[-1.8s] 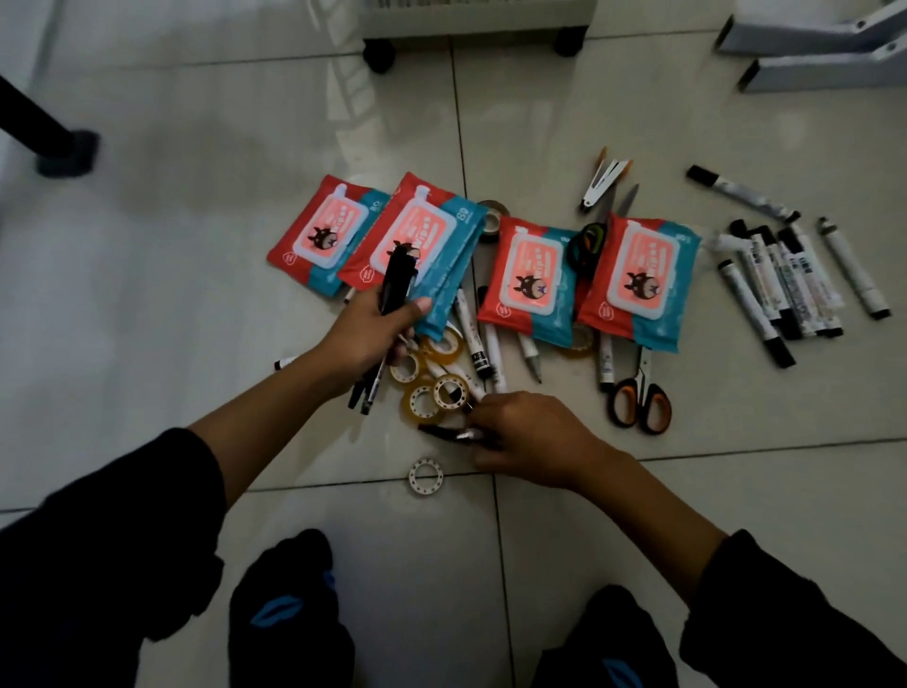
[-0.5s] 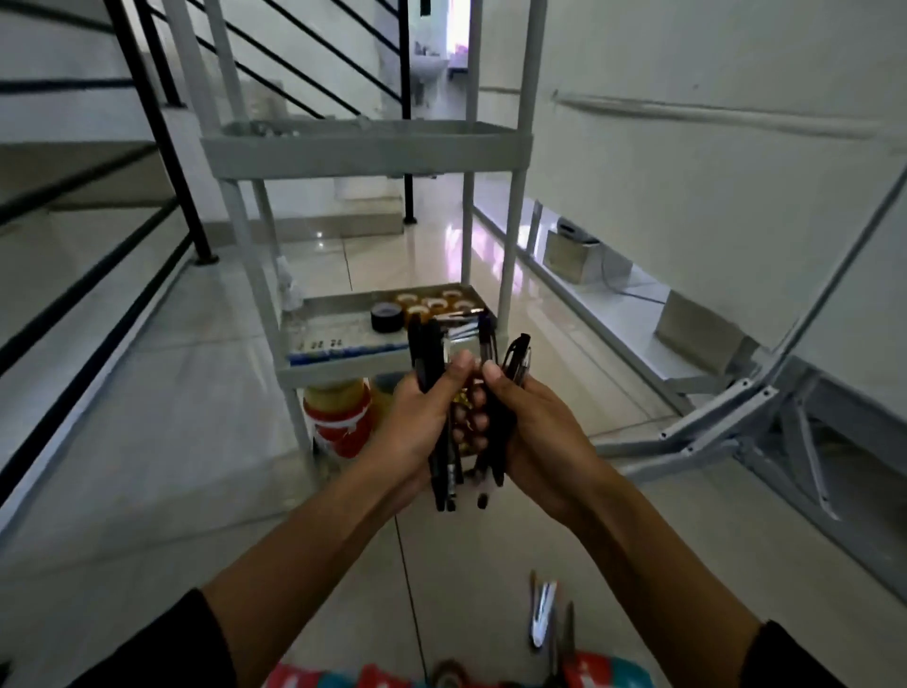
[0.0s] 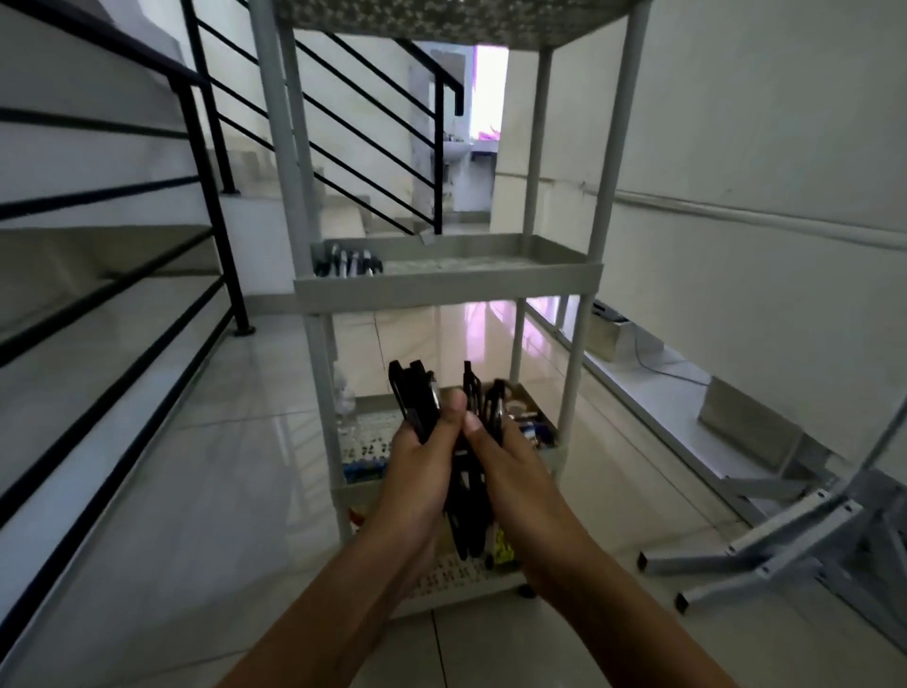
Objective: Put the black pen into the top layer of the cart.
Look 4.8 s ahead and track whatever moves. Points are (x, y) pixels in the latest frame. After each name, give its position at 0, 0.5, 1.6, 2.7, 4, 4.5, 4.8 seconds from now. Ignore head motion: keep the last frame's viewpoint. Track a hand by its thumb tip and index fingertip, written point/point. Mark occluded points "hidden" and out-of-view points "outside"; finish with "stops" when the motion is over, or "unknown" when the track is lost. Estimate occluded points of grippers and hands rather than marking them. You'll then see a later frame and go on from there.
bunch of black pens: (456, 447) (463, 178) (398, 151) (338, 215) (341, 216) (341, 219) (340, 228)
left hand: (463, 392)/(469, 392) (452, 148)/(472, 190) (385, 140)/(340, 122) (282, 164)/(300, 172) (280, 163)/(296, 177) stops
right hand: (464, 411)/(444, 395) (443, 186)/(416, 190) (378, 183)/(369, 203) (316, 235)/(329, 246) (350, 216)/(356, 223) (339, 232)/(351, 245) (344, 234)/(360, 244)

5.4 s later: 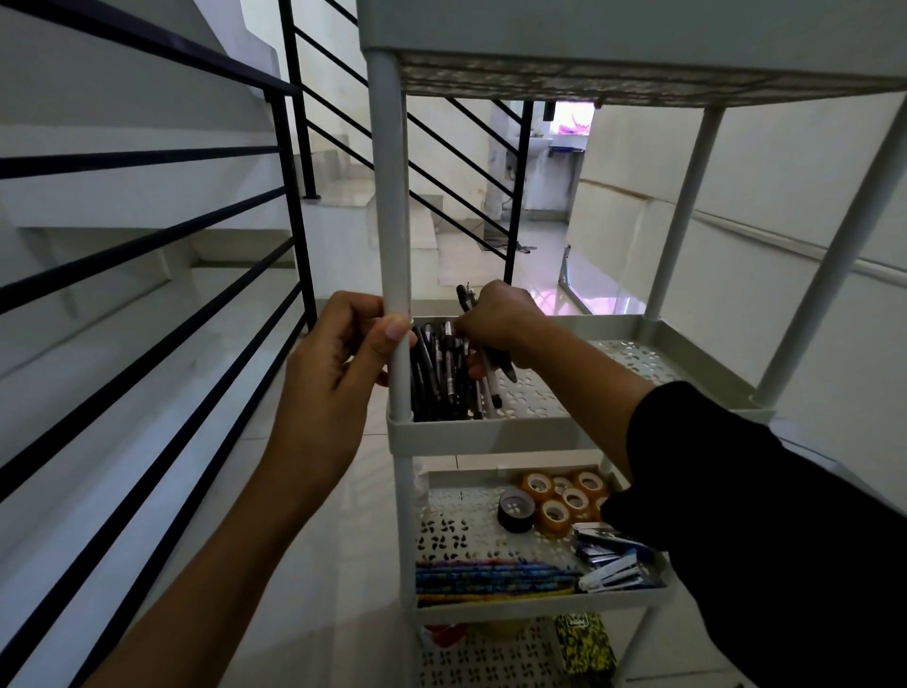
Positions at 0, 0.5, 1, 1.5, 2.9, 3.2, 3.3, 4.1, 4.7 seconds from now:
right hand: (457, 322)/(466, 326) (469, 309)/(476, 314) (476, 300)/(483, 332) (442, 359)/(461, 366) (445, 335)/(462, 333) (463, 325)/(477, 328) (500, 333)/(516, 335) (490, 346)/(487, 356) (492, 354)/(496, 361)

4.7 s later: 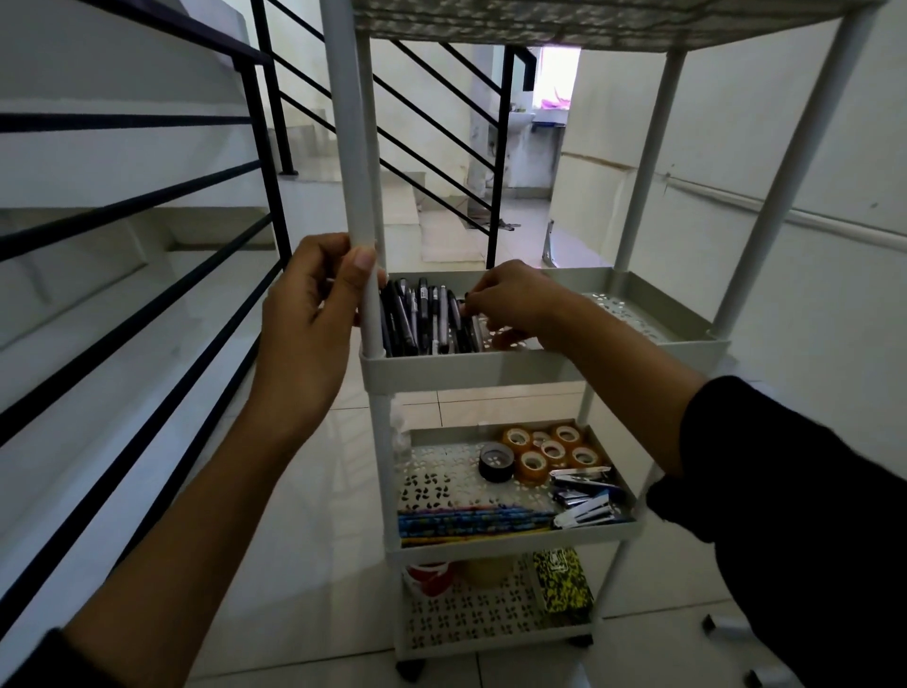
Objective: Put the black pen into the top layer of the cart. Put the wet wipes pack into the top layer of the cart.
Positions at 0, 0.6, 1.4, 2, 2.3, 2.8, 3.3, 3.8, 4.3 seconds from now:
left hand: (360, 249)/(374, 242) (393, 569)/(402, 561) outside outside outside outside outside outside outside
right hand: (465, 301)/(469, 310) (493, 523)/(480, 525) outside outside outside outside outside outside outside

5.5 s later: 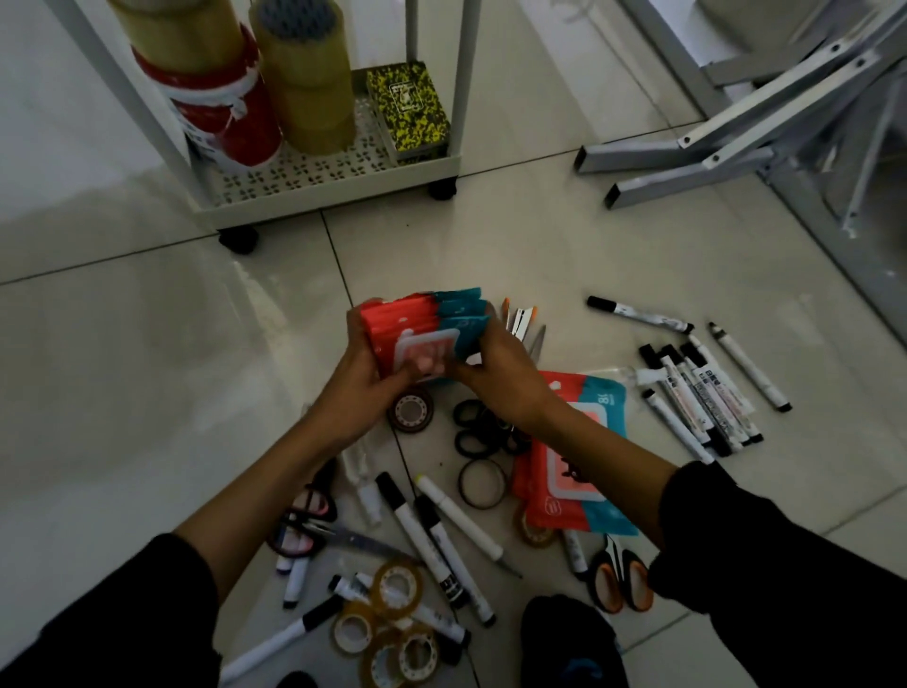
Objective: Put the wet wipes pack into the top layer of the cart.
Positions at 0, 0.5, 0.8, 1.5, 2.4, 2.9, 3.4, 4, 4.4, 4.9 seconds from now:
red and teal wet wipes pack: (425, 340) (394, 277) (332, 55) hidden hidden hidden hidden hidden hidden hidden
red and teal wet wipes pack: (578, 454) (578, 454) (578, 454) (578, 454) (578, 454) (578, 454) (578, 454) (586, 448) (585, 446) (610, 304)
left hand: (429, 361)/(399, 308) (395, 265)/(352, 204) outside unknown
right hand: (436, 365)/(450, 317) (406, 266)/(423, 233) outside unknown

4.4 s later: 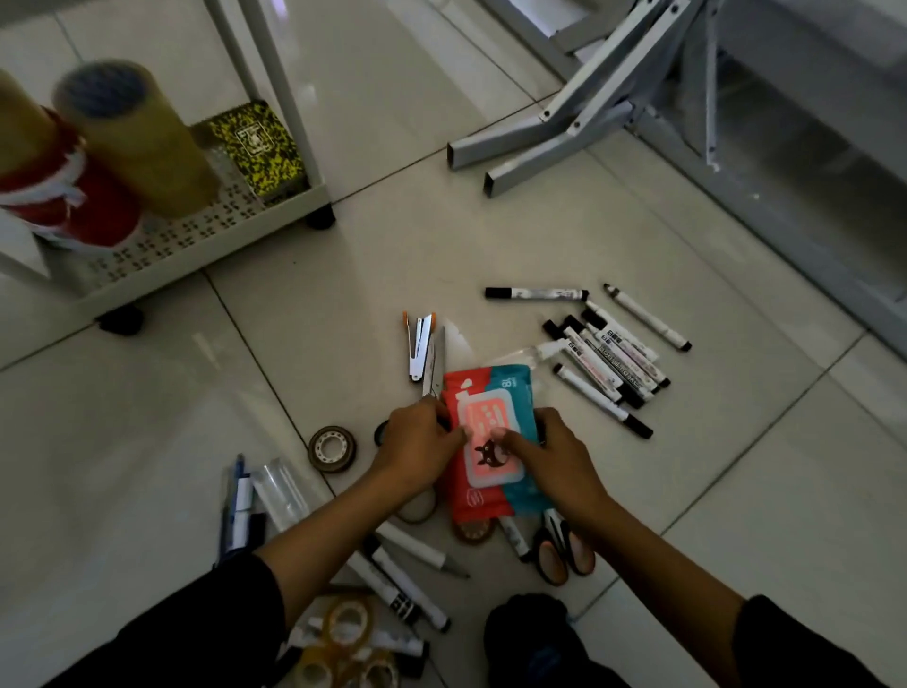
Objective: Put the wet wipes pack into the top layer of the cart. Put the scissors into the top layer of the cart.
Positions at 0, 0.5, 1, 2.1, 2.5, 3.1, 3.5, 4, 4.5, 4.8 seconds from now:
red and teal wet wipes pack: (493, 440) (435, 320) hidden hidden hidden hidden hidden hidden hidden hidden
orange and silver stapler: (419, 345) (419, 345) (419, 345) (419, 345) (419, 345) (419, 345) (419, 345) (419, 345) (419, 332) (410, 327)
left hand: (471, 422)/(450, 413) (413, 286)/(404, 279) unknown
right hand: (496, 427)/(515, 419) (449, 282)/(447, 279) unknown

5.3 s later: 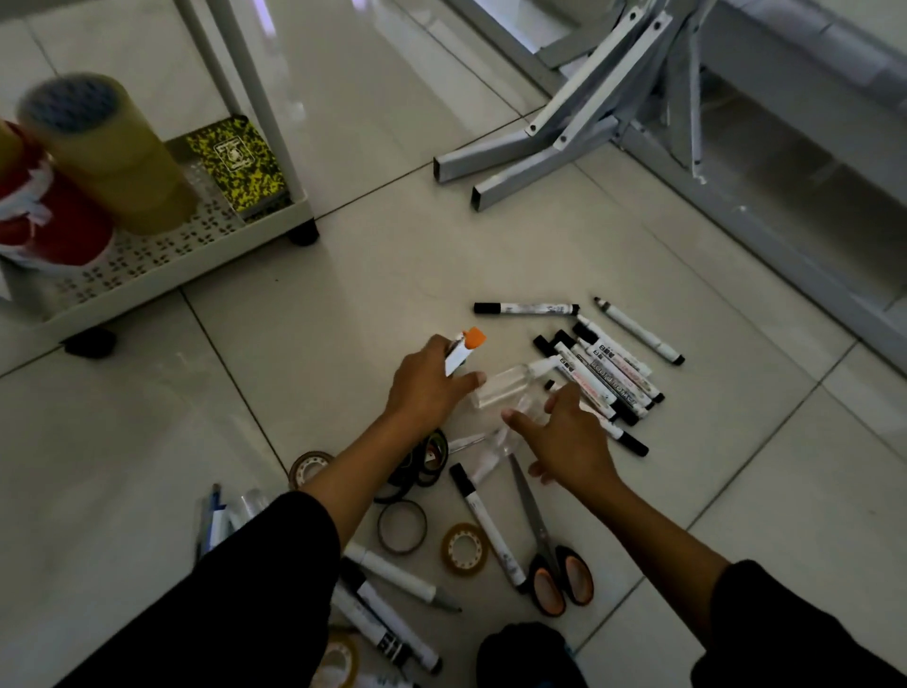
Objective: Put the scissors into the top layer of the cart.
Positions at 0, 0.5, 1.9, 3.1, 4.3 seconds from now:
orange and silver stapler: (462, 350) (493, 360) hidden hidden hidden
small clear spray bottle: (510, 383) (516, 372) hidden hidden outside
small clear spray bottle: (507, 437) (527, 428) hidden hidden hidden
left hand: (488, 373)/(456, 361) (512, 385)/(478, 370) unknown
right hand: (502, 409)/(544, 401) (498, 429)/(544, 406) unknown

